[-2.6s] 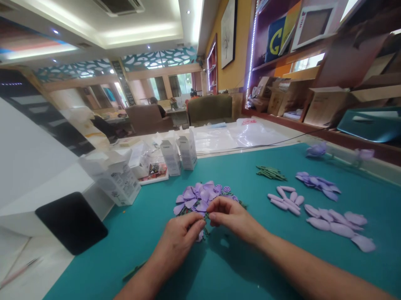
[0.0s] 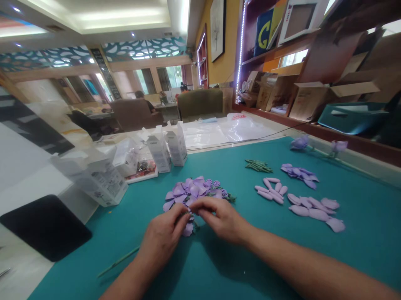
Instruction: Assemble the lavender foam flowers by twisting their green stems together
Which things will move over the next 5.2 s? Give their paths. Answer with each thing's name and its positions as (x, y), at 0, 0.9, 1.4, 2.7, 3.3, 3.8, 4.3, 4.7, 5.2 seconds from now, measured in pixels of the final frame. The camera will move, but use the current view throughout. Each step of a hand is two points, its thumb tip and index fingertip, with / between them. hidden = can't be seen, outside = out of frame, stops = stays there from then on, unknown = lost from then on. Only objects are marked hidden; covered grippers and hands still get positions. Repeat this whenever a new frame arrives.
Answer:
left hand: (187, 214)/(187, 219) (186, 212)/(185, 219) (186, 213)/(186, 219) (189, 217)/(190, 222) (190, 220)/(190, 223) (191, 219)/(190, 224) stops
right hand: (198, 211)/(187, 212) (216, 188)/(210, 188) (203, 221)/(195, 225) (203, 213)/(197, 215) (202, 214)/(196, 214) (201, 212)/(197, 214) (201, 212)/(198, 215) (201, 213)/(198, 217) (200, 214)/(198, 219)

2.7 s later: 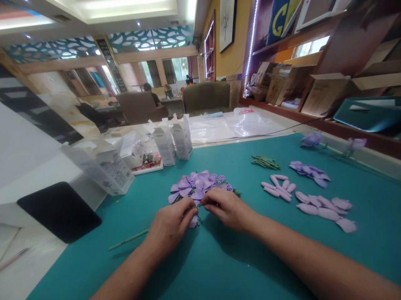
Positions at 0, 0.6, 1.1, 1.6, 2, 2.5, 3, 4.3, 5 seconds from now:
long green flower stem: (157, 227) (157, 226) (157, 227) (156, 228) (156, 229) (156, 229) (160, 228) (163, 224) (164, 225)

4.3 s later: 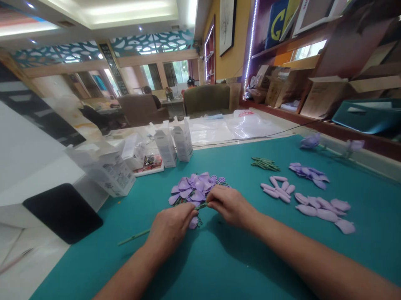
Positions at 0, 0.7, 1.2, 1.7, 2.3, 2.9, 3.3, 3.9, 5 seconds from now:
long green flower stem: (164, 224) (165, 225) (170, 224) (172, 225) (171, 217) (173, 216) stops
left hand: (191, 212)/(191, 219) (194, 212)/(197, 216) (195, 210)/(198, 219) (196, 209)/(198, 219) (189, 205)/(193, 205) stops
right hand: (210, 203)/(209, 207) (205, 207)/(203, 207) (207, 198)/(204, 196) (208, 197)/(211, 199) (208, 215)/(198, 218) (212, 215)/(208, 220) (212, 217)/(206, 222) (211, 217)/(205, 220) (217, 202)/(206, 200)

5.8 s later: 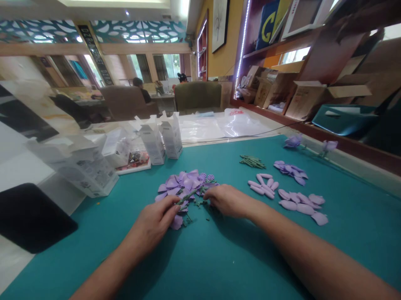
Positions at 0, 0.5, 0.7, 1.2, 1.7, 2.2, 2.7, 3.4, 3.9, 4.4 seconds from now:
long green flower stem: (160, 218) (161, 218) (161, 218) (160, 218) (160, 219) (160, 220) (159, 221) (161, 223) (156, 225) (154, 226)
right hand: (213, 198)/(206, 201) (213, 194)/(201, 187) (218, 189)/(213, 192) (221, 188)/(214, 192) (213, 183)/(211, 183) (228, 181)/(223, 184) (227, 182)/(224, 184) (228, 186)/(227, 186) (211, 192)/(203, 190) (199, 194)/(200, 199)

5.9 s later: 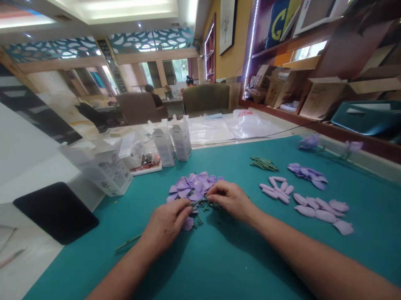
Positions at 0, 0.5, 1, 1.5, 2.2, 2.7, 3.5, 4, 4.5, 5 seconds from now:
left hand: (190, 207)/(193, 212) (191, 208)/(194, 213) (192, 210)/(195, 215) (192, 211)/(193, 219) stops
right hand: (208, 197)/(206, 199) (207, 198)/(203, 201) (208, 200)/(204, 204) (208, 201)/(204, 205) (208, 202)/(203, 206) (208, 202)/(206, 207) (208, 204)/(207, 208) (208, 204)/(209, 209) (224, 188)/(221, 181) (246, 206)/(236, 190)

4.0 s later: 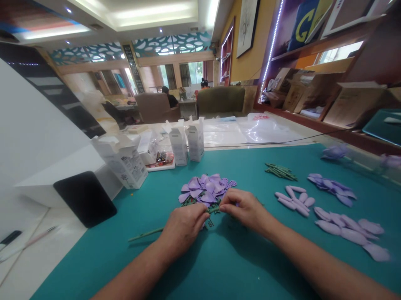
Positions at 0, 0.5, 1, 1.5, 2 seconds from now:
lavender flower petal: hidden (243, 207) (243, 207) (243, 207) (234, 200)
right hand: (222, 206)/(222, 211) (239, 191)/(235, 184) (259, 213)/(249, 195) (247, 194)/(246, 197) (239, 208)/(236, 213)

